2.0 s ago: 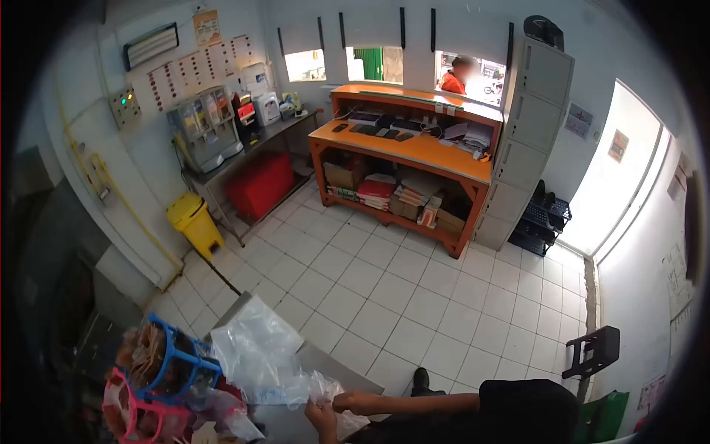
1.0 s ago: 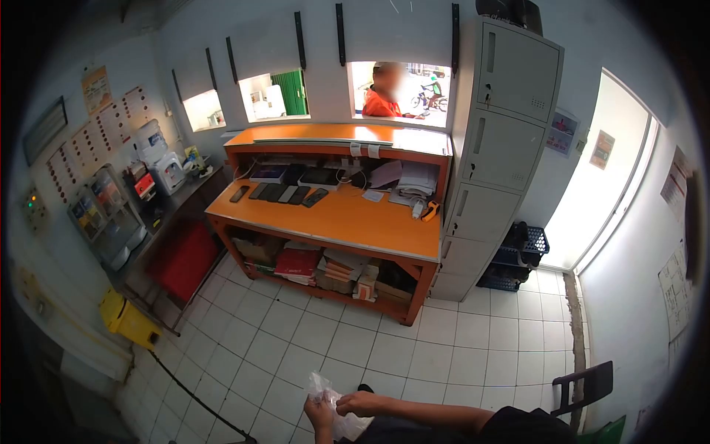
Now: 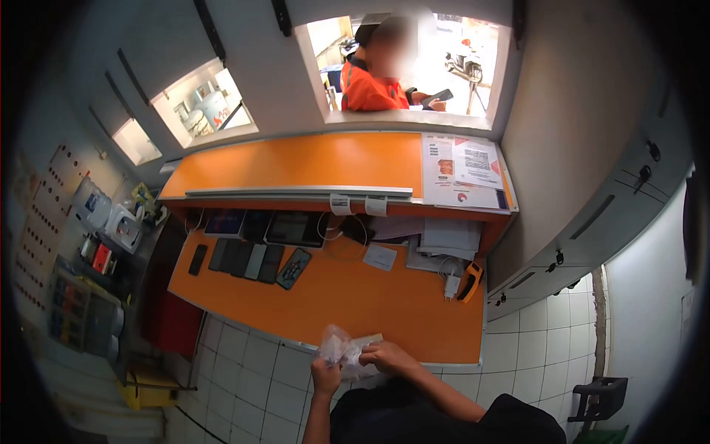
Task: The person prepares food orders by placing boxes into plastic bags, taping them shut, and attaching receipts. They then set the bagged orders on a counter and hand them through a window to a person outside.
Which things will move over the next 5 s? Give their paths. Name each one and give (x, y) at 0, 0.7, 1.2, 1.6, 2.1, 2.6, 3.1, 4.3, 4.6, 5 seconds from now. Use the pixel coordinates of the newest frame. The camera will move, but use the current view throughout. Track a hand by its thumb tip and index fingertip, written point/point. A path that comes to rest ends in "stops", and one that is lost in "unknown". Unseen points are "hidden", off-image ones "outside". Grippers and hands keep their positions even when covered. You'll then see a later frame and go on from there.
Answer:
small filled clear plastic bag: (349, 355) (322, 278) (331, 278) (337, 293) (337, 293) (337, 294) (372, 284) (388, 288) (383, 289) (393, 313)
left hand: (338, 358)/(339, 357) (316, 270)/(321, 269) (329, 267)/(332, 269) (323, 270)/(328, 258) (329, 202)/(329, 205) (314, 297)/(316, 296) (332, 314)/(334, 309) (391, 280)/(388, 278) (381, 344)/(377, 337) outside
right hand: (370, 361)/(366, 362) (335, 294)/(328, 294) (346, 290)/(340, 290) (374, 257)/(374, 258) (386, 205)/(392, 207) (336, 309)/(340, 293) (378, 297)/(382, 288) (391, 292)/(398, 290) (390, 300)/(398, 301) (413, 424)/(412, 421)

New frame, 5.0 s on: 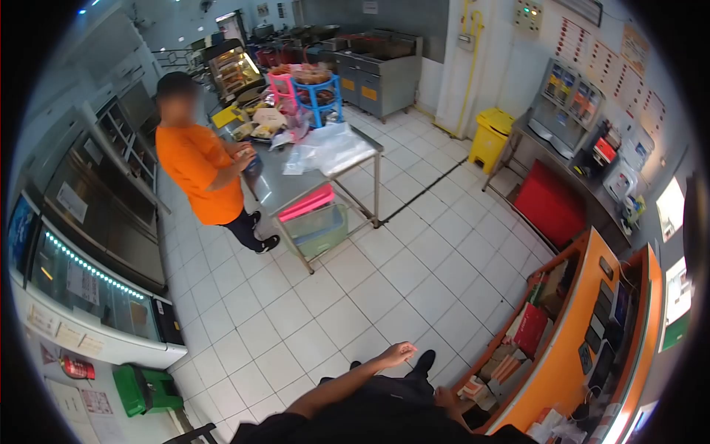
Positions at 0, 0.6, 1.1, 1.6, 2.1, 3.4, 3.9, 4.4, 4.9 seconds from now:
clear plastic carrier bag: hidden hidden hidden hidden hidden (280, 152) (277, 169) (276, 161) (270, 170)
left hand: (414, 352)/(416, 350) (263, 372)/(268, 373) (255, 248)/(258, 248) (278, 172)/(281, 172) (293, 171)/(296, 174) (276, 150)/(274, 148) (273, 173)/(272, 172) (278, 165)/(274, 165) (269, 172)/(262, 174)
right hand: (432, 392)/(435, 394) (380, 297)/(381, 295) (299, 166)/(298, 163) (300, 166)/(301, 163) (309, 163)/(311, 160) (284, 152)/(286, 155) (283, 171)/(283, 175) (283, 167)/(286, 167) (278, 169)/(281, 167)

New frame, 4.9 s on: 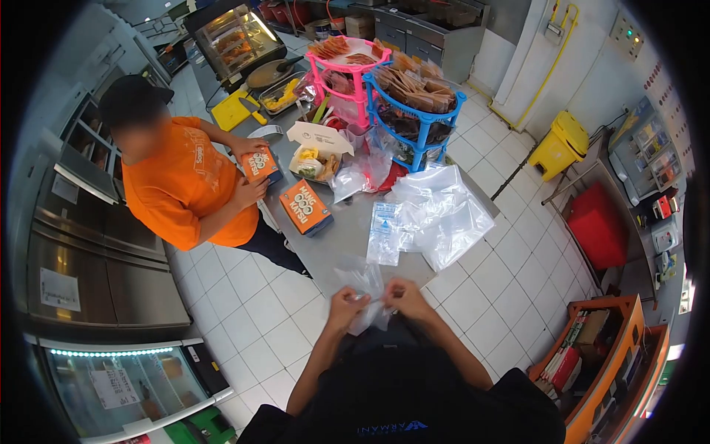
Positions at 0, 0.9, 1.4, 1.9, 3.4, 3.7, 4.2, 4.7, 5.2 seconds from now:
clear plastic carrier bag: (366, 296) (362, 268) (359, 286) (360, 282) (366, 297) (363, 303) (367, 302) (360, 297) (370, 283)
crumpled clear plastic packet with red strip: (351, 181) (351, 181) (351, 181) (351, 181) (351, 181) (351, 181) (351, 181) (351, 181) (367, 188)
left hand: (363, 297)/(352, 302) (351, 288)/(345, 277) (357, 282)/(353, 274) (327, 281)/(320, 269) (328, 293)/(325, 286) (343, 297)/(334, 281) (357, 302)/(364, 283) (356, 310)/(353, 286) (365, 275)/(366, 269)
right hand: (383, 301)/(387, 296) (378, 273)/(380, 266) (377, 275)/(376, 270) (399, 267)/(396, 256) (398, 277)/(399, 266) (381, 280)/(377, 273) (387, 288)/(382, 281) (385, 295)/(380, 286) (376, 200)/(371, 198)

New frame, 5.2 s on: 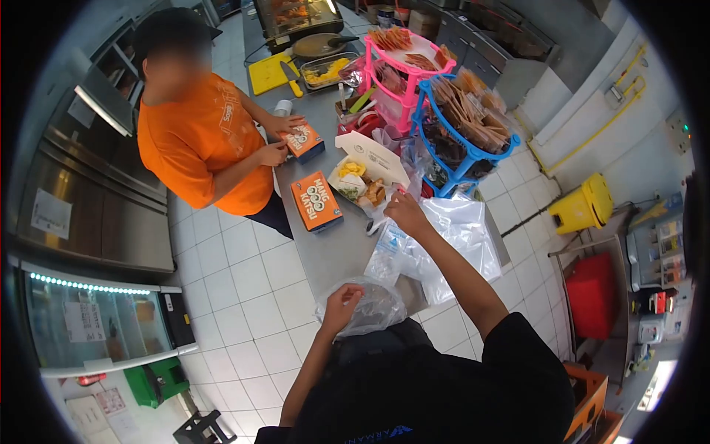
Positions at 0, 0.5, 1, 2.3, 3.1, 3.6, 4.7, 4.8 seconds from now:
thin clear plastic glove: hidden hidden hidden hidden hidden hidden (471, 211) (457, 221)
left hand: (360, 293)/(362, 287) (373, 221)/(390, 225) (366, 224)/(387, 222) (368, 227)/(392, 223) (374, 228)/(386, 222) (373, 228)/(385, 222) (395, 225)/(395, 227) (382, 260)/(369, 250)
right hand: (394, 217)/(388, 214) (409, 232)/(410, 226) (390, 222)/(386, 217) (397, 227)/(394, 223) (400, 230)/(401, 223) (398, 229)/(398, 224) (488, 220)/(496, 217) (473, 235)/(481, 231)

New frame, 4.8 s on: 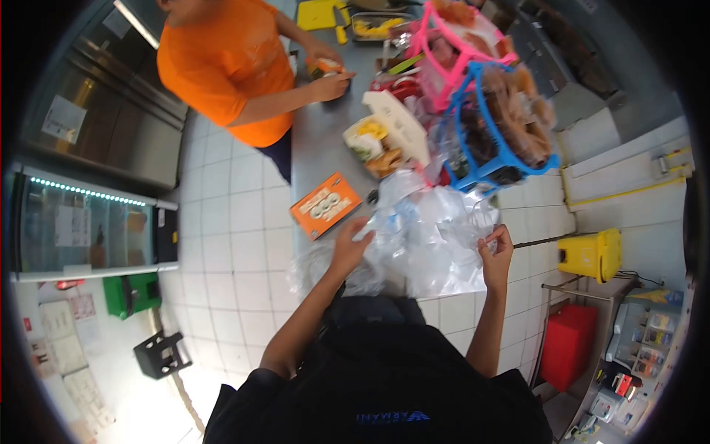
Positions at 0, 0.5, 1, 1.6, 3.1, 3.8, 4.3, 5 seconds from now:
orange Mang Katsu food box: (326, 205) (326, 205) (326, 205) (325, 208) (332, 275) stops
orange Mang Katsu food box: (379, 144) (379, 144) (379, 144) (379, 144) (379, 144) (377, 146) (328, 188) (313, 208)
thin clear plastic glove: (464, 222) (352, 262) hidden hidden hidden hidden hidden hidden
left hand: (372, 234)/(363, 220) (299, 267)/(293, 250) (320, 282)/(324, 271) (309, 207)/(301, 202) (314, 225)/(314, 224) (343, 143)/(343, 136) (296, 203)/(290, 187) (298, 173)/(294, 183)
right hand: (476, 243)/(486, 242) (342, 277)/(339, 274) (350, 277)/(341, 274) (340, 198)/(354, 202) (342, 273)/(355, 257) (358, 271)/(362, 256) (365, 240)/(367, 233) (350, 190)/(362, 199)

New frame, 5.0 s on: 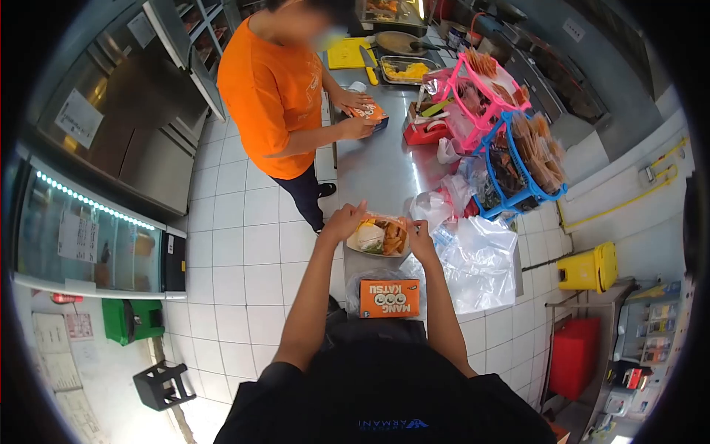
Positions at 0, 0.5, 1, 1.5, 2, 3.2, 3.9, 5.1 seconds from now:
orange Mang Katsu food box: (377, 235) (382, 237) (380, 234) (378, 233) (375, 234) (376, 235) (375, 239) (396, 293)
left hand: (366, 203)/(352, 213) (365, 213)/(351, 227) (362, 216)/(349, 224) (359, 221)/(347, 210) (361, 225)/(350, 208) (367, 256)/(378, 229) (363, 242)/(349, 226) (356, 261)/(343, 242)
right hand: (408, 219)/(412, 228) (405, 222)/(404, 228) (403, 224)/(399, 232) (395, 233)/(409, 220) (387, 234)/(402, 216) (386, 248)/(378, 230) (390, 237)/(393, 222) (440, 254)/(447, 241)

